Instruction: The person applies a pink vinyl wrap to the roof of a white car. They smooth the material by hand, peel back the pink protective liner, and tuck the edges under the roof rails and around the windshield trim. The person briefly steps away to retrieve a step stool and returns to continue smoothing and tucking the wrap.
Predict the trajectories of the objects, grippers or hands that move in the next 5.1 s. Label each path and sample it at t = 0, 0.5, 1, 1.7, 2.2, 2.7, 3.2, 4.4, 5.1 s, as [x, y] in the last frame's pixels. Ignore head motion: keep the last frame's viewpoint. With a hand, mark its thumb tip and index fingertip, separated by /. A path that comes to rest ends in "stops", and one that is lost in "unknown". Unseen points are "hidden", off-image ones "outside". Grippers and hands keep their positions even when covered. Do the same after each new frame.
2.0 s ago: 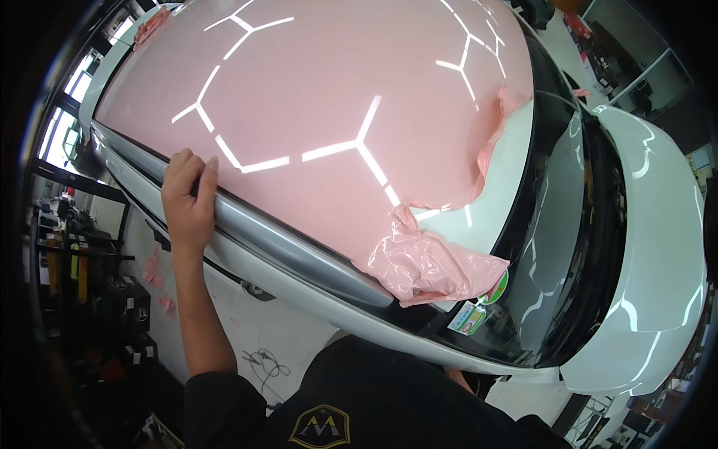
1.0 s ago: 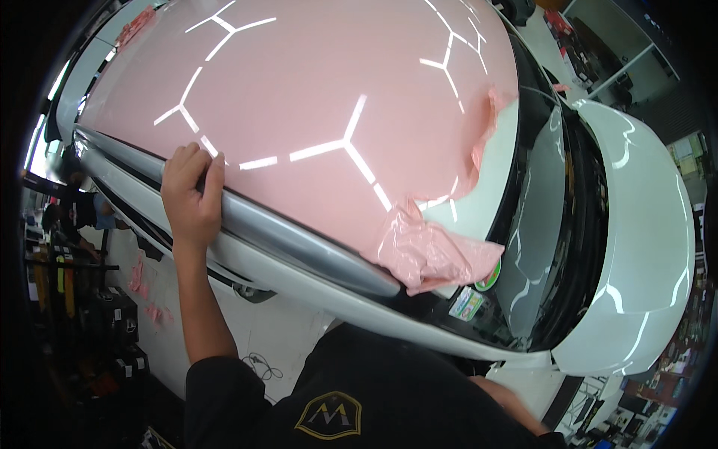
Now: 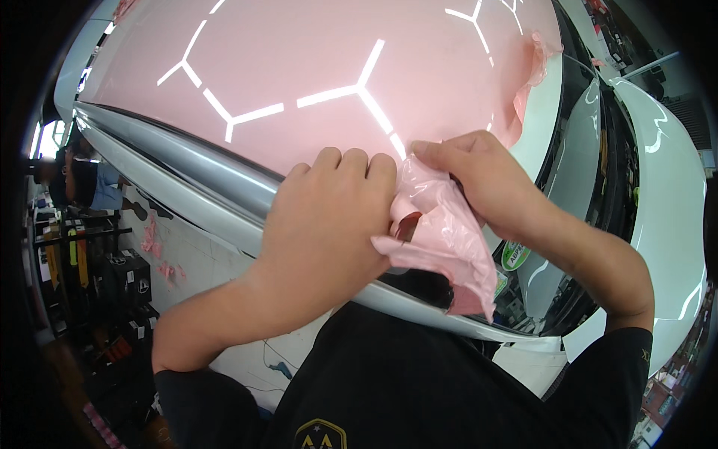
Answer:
crumpled strip of pink vinyl wrap: [443, 230] [444, 253] [448, 253] [434, 252] [442, 253] [457, 251] [456, 286] [465, 273] [472, 260]
left hand: [392, 232]/[376, 200] [366, 245]/[363, 229] [363, 244]/[361, 233] [362, 243]/[368, 222] [380, 234]/[401, 179] [394, 219]/[399, 170] [373, 225]/[372, 213] [375, 229]/[378, 207] [395, 213]/[385, 195]
right hand: [419, 150]/[435, 196] [432, 172]/[454, 209] [445, 183]/[468, 221] [447, 182]/[446, 164] [446, 186]/[449, 170] [448, 187]/[442, 166] [441, 197]/[450, 187] [492, 184]/[479, 157] [448, 174]/[453, 161]

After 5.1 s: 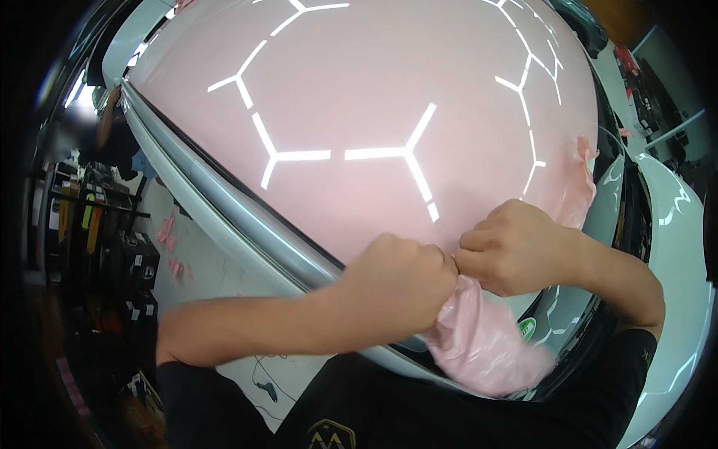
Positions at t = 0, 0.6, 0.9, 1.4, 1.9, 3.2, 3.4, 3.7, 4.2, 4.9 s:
crumpled strip of pink vinyl wrap: [480, 342] [441, 355] [444, 378] [467, 389] [475, 387] [447, 415] [506, 287] [373, 224] [365, 183] [430, 221]
left hand: [426, 301]/[421, 284] [396, 308]/[392, 300] [399, 310]/[396, 299] [413, 316]/[411, 309] [429, 316]/[420, 316] [409, 326]/[408, 319] [414, 319]/[414, 291] [402, 293]/[396, 254] [354, 219]/[359, 196] [383, 253]/[384, 232]
right hand: [476, 274]/[482, 264] [480, 301]/[494, 259] [461, 270]/[474, 250] [487, 299]/[482, 312] [453, 261]/[474, 288] [487, 296]/[486, 272] [452, 292]/[451, 253] [393, 272]/[408, 255] [403, 247]/[403, 215] [434, 273]/[434, 267]

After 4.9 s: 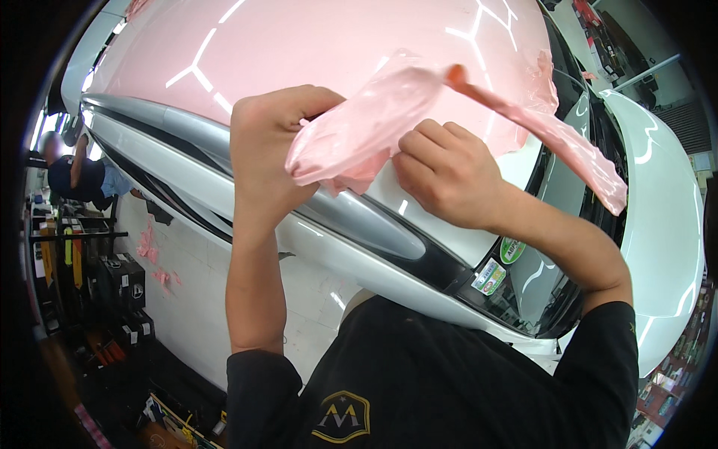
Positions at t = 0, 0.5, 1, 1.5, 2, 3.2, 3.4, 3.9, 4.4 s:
crumpled strip of pink vinyl wrap: [393, 112] [400, 95] [394, 94] [402, 95] [350, 102] [341, 106] [358, 112] [331, 110] [350, 80]
left hand: [352, 135]/[349, 114] [351, 134]/[343, 112] [349, 134]/[332, 108] [353, 130]/[338, 107] [345, 139]/[324, 102] [345, 129]/[328, 99] [348, 140]/[331, 114] [338, 135]/[330, 101] [351, 145]/[330, 126]
right hand: [409, 177]/[407, 167] [413, 168]/[410, 153] [429, 153]/[417, 143] [418, 168]/[411, 154] [410, 62]/[388, 27] [406, 115]/[414, 96] [406, 157]/[419, 138] [410, 121]/[396, 115] [392, 150]/[383, 129]

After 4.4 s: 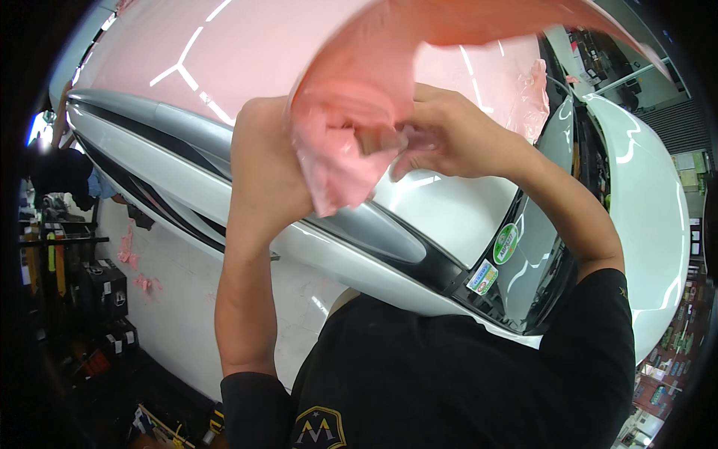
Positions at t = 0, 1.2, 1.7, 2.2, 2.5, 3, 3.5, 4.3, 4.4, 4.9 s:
crumpled strip of pink vinyl wrap: [359, 84] [459, 247] [467, 239] [446, 225] [352, 129] [406, 171] [505, 122] [436, 23] outside outside
left hand: [362, 150]/[340, 129] [365, 201]/[359, 194] [366, 204]/[361, 195] [324, 188]/[331, 169] [276, 166]/[306, 132] [306, 142]/[291, 115] [181, 78]/[167, 92] [168, 100]/[163, 105] [165, 101]/[160, 108] [162, 80]/[157, 103]
right hand: [396, 156]/[387, 134] [429, 155]/[426, 150] [430, 158]/[422, 148] [418, 145]/[400, 137] [348, 103]/[352, 93] [309, 128]/[307, 110] [439, 69]/[399, 119] [400, 7]/[366, 60] [394, 1]/[365, 49] outside/[363, 32]

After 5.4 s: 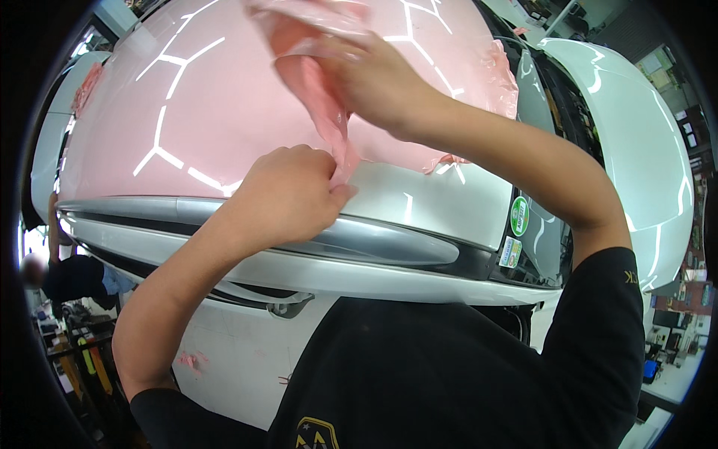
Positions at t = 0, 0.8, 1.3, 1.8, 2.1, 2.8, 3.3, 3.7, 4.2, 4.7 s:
crumpled strip of pink vinyl wrap: [314, 56] [407, 236] [305, 262] [289, 243] [291, 223] [229, 213] [235, 212] [225, 214] [209, 214] [258, 218]
left hand: [352, 193]/[320, 193] [296, 177]/[306, 169] [268, 181]/[262, 168] [277, 190]/[258, 170] [269, 181]/[258, 163] [200, 162]/[197, 155] [212, 155]/[204, 148] [180, 115]/[179, 104] [176, 152]/[167, 129] [200, 145]/[184, 127]
right hand: [298, 42]/[310, 91] [340, 159]/[326, 154] [312, 157]/[304, 142] [321, 158]/[303, 148] [316, 143]/[300, 147] [239, 139]/[235, 126] [264, 166]/[276, 150] [236, 137]/[250, 129] [277, 157]/[272, 127] [271, 151]/[270, 146]

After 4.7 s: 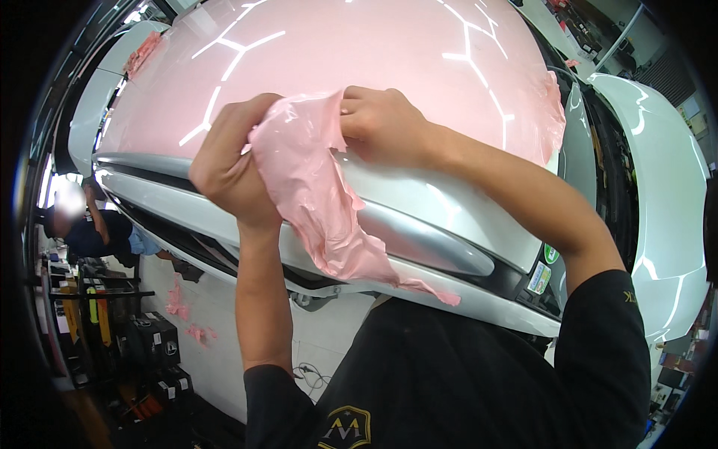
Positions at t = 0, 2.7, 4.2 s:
crumpled strip of pink vinyl wrap: [316, 196] [177, 117] [350, 345]
left hand: [279, 116]/[267, 96] [182, 133]/[199, 143] [285, 332]/[271, 328]
right hand: [336, 139]/[336, 134] [99, 129]/[105, 129] [202, 125]/[196, 118]

